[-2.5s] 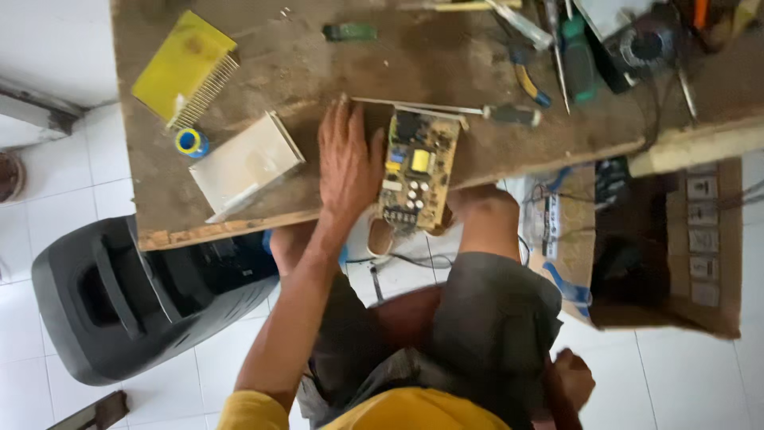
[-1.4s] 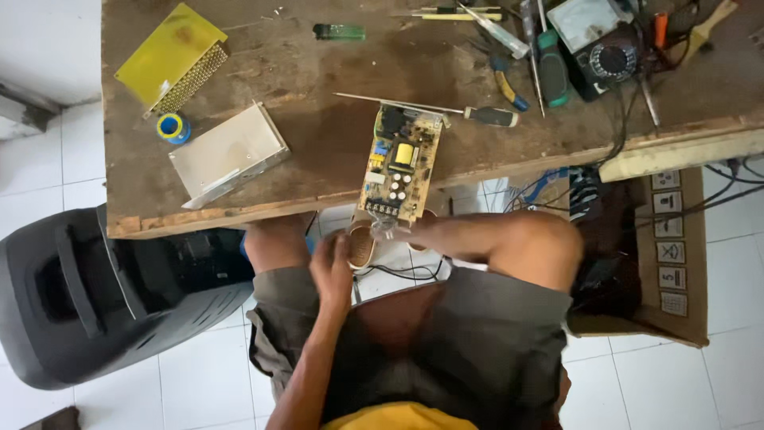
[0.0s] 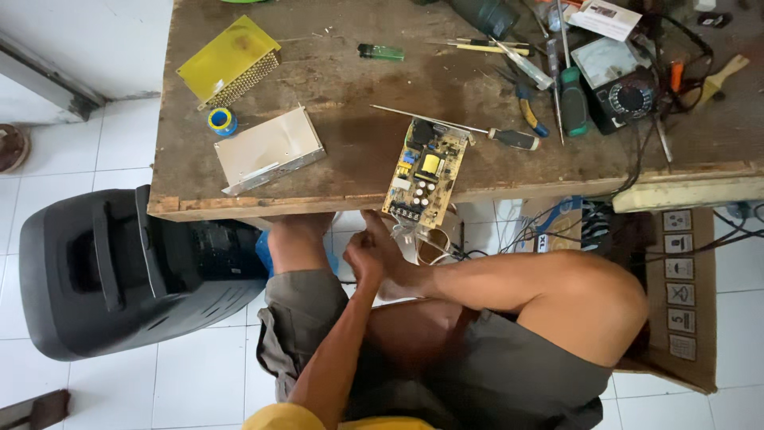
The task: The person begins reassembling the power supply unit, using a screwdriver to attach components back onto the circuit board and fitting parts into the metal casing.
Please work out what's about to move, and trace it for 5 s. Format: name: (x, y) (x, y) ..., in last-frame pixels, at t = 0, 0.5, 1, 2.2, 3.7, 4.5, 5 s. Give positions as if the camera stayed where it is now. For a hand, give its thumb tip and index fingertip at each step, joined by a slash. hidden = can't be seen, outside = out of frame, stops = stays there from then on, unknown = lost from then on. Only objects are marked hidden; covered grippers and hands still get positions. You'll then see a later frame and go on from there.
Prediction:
power supply circuit board: (426, 172) (426, 172) (426, 172) (413, 144) (396, 138) (385, 157) (383, 160)
long screwdriver with orange-capped black handle: (511, 139) (511, 139) (511, 139) (492, 125) (501, 74) (357, 2) (354, 5)
white power cord: (403, 235) (403, 235) (403, 235) (403, 235) (344, 175) (363, 166) (362, 172)
small metal clamp plate: hidden (371, 185) (462, 162) (465, 144) stops
left hand: (374, 235)/(371, 230) (378, 190)/(369, 187) (460, 165)/(452, 180) (389, 193)/(385, 134) (365, 193)/(319, 152) (355, 156)/(369, 139) (352, 149)/(367, 142)
right hand: (501, 360)/(520, 337) (595, 353)/(599, 349) (470, 170)/(474, 163) (489, 140)/(494, 143) (508, 86)/(516, 72) (342, 40)/outside (339, 38)/outside

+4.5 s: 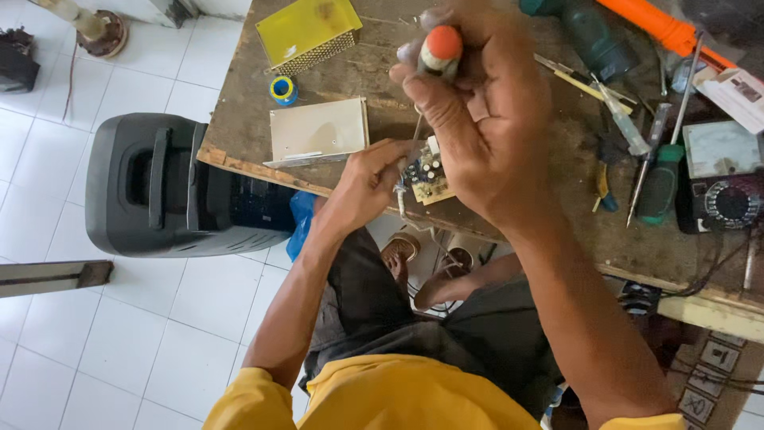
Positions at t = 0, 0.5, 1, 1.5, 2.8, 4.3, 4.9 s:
power supply circuit board: (434, 177) (432, 176) (427, 177) (419, 174) (434, 180) stops
long screwdriver with orange-capped black handle: (438, 57) (434, 59) (423, 56) (443, 58) (429, 64) (427, 60) (456, 65)
white power cord: (401, 198) (401, 200) (400, 202) (403, 203) (400, 201) (390, 180) (401, 208)
left hand: (403, 169)/(424, 156) (404, 160)/(422, 155) (390, 169)/(414, 154) (397, 170)/(416, 158) (407, 154)/(403, 166) (399, 181)/(389, 181) (399, 183)/(397, 182)
right hand: (411, 85)/(429, 38) (409, 82)/(425, 36) (398, 83)/(426, 35) (421, 47)/(409, 55) (438, 15)/(404, 57) (478, 13)/(394, 85) (513, 46)/(428, 107)

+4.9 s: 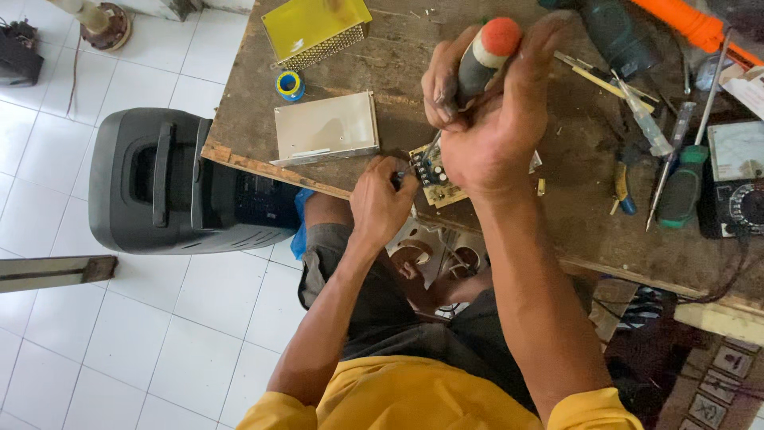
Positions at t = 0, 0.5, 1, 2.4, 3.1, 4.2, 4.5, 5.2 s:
power supply circuit board: (443, 182) (443, 182) (443, 182) (493, 155) (467, 152) (456, 152) stops
long screwdriver with orange-capped black handle: (485, 60) (481, 63) (462, 53) (591, 179) (557, 78) stops
small grey insulating sleeve: hidden hidden hidden hidden hidden (522, 155) (521, 154) (542, 149)
left hand: (409, 182)/(406, 180) (411, 180)/(406, 178) (408, 182)/(408, 178) (473, 204)/(472, 146) (441, 194)/(454, 148) (455, 196)/(453, 153) stops
right hand: (555, 39)/(450, 105) (545, 39)/(446, 105) (502, 55)/(437, 83) (585, 187)/(599, 174) (517, 191)/(529, 185) (523, 158)/(530, 155) (520, 156)/(530, 151) (540, 160)/(545, 153)

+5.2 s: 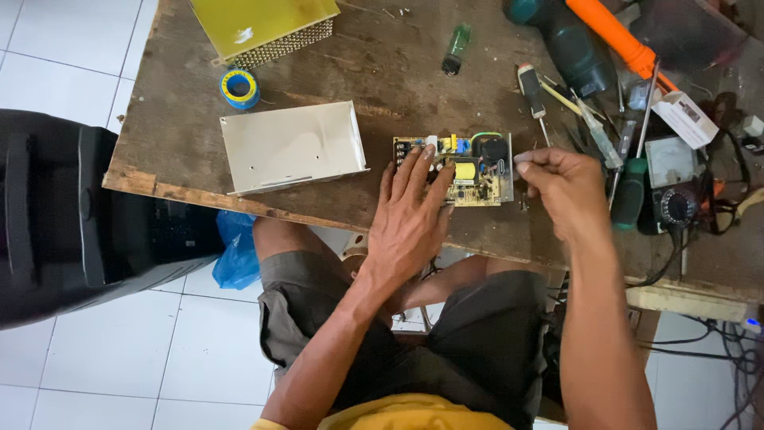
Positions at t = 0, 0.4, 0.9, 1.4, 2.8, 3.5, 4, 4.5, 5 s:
power supply circuit board: (456, 171) (456, 169) (456, 169) (448, 179) (441, 174) (447, 180) (461, 187) (479, 190) (490, 193)
small grey insulating sleeve: (521, 159) (524, 158) (524, 158) (512, 186) (496, 188) (501, 191) (520, 193) (527, 197) (560, 190)
left hand: (448, 214)/(452, 171) (448, 215)/(452, 171) (446, 214)/(452, 172) (454, 222)/(464, 189) (479, 218)/(486, 205) (446, 219)/(425, 158) (468, 223)/(443, 177) (489, 223)/(479, 187) (481, 230)/(487, 193)
right hand: (520, 170)/(523, 162) (521, 175)/(524, 161) (520, 175)/(523, 160) (512, 205)/(513, 191) (497, 203)/(505, 188) (501, 200)/(507, 198) (519, 201)/(520, 201) (519, 207)/(527, 209) (569, 200)/(579, 202)

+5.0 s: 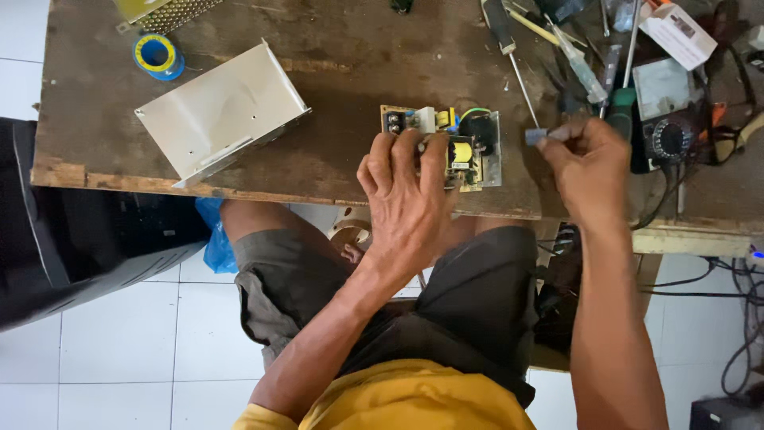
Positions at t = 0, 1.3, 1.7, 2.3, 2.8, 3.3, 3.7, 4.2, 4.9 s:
power supply circuit board: (449, 148) (454, 144) (452, 143) (450, 145) (452, 146) (448, 146) (446, 156) (456, 161) (443, 163)
small grey insulating sleeve: (535, 136) (501, 147) (503, 139) (504, 135) (506, 137) (508, 138) (510, 139) (523, 144) (521, 144)
left hand: (447, 189)/(444, 148) (450, 171)/(460, 139) (450, 172)/(456, 139) (439, 171)/(453, 140) (442, 174)/(453, 139) (441, 176)/(441, 139) (456, 199)/(438, 147) (474, 189)/(434, 132) (467, 187)/(416, 134)
right hand: (546, 147)/(556, 147) (502, 166)/(499, 155) (497, 164)/(502, 155) (495, 170)/(502, 151) (497, 171)/(503, 153) (495, 171)/(504, 154) (501, 161)/(510, 148) (518, 154)/(513, 161) (513, 156)/(511, 153)

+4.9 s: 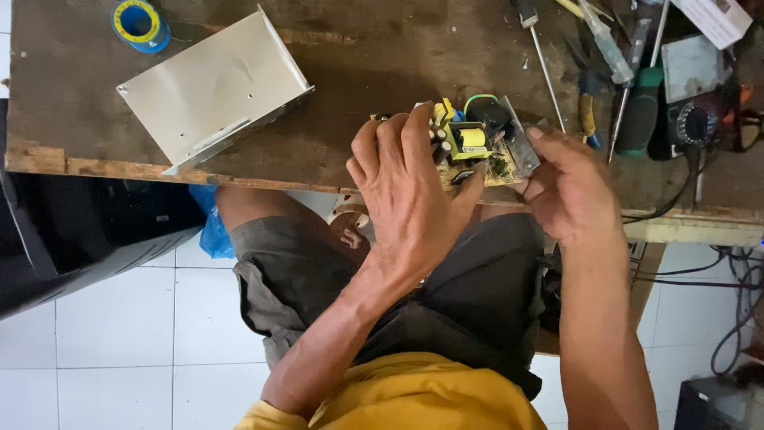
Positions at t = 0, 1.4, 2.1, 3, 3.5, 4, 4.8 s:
power supply circuit board: (456, 146) (436, 150) (436, 151) (434, 150) (442, 150) (454, 150) (452, 150)
small metal clamp plate: hidden hidden hidden hidden (406, 78) (393, 90) (420, 96)
left hand: (482, 173)/(430, 114) (479, 153)/(502, 133) (485, 157)/(493, 149) (483, 159)/(510, 153) (419, 93)/(409, 59) (403, 108)/(394, 79) (426, 115)/(416, 77)
right hand: (530, 138)/(528, 136) (518, 149)/(521, 133) (517, 151)/(518, 136) (517, 153)/(521, 139) (503, 173)/(507, 140) (517, 140)/(512, 124) (512, 140)/(505, 126)

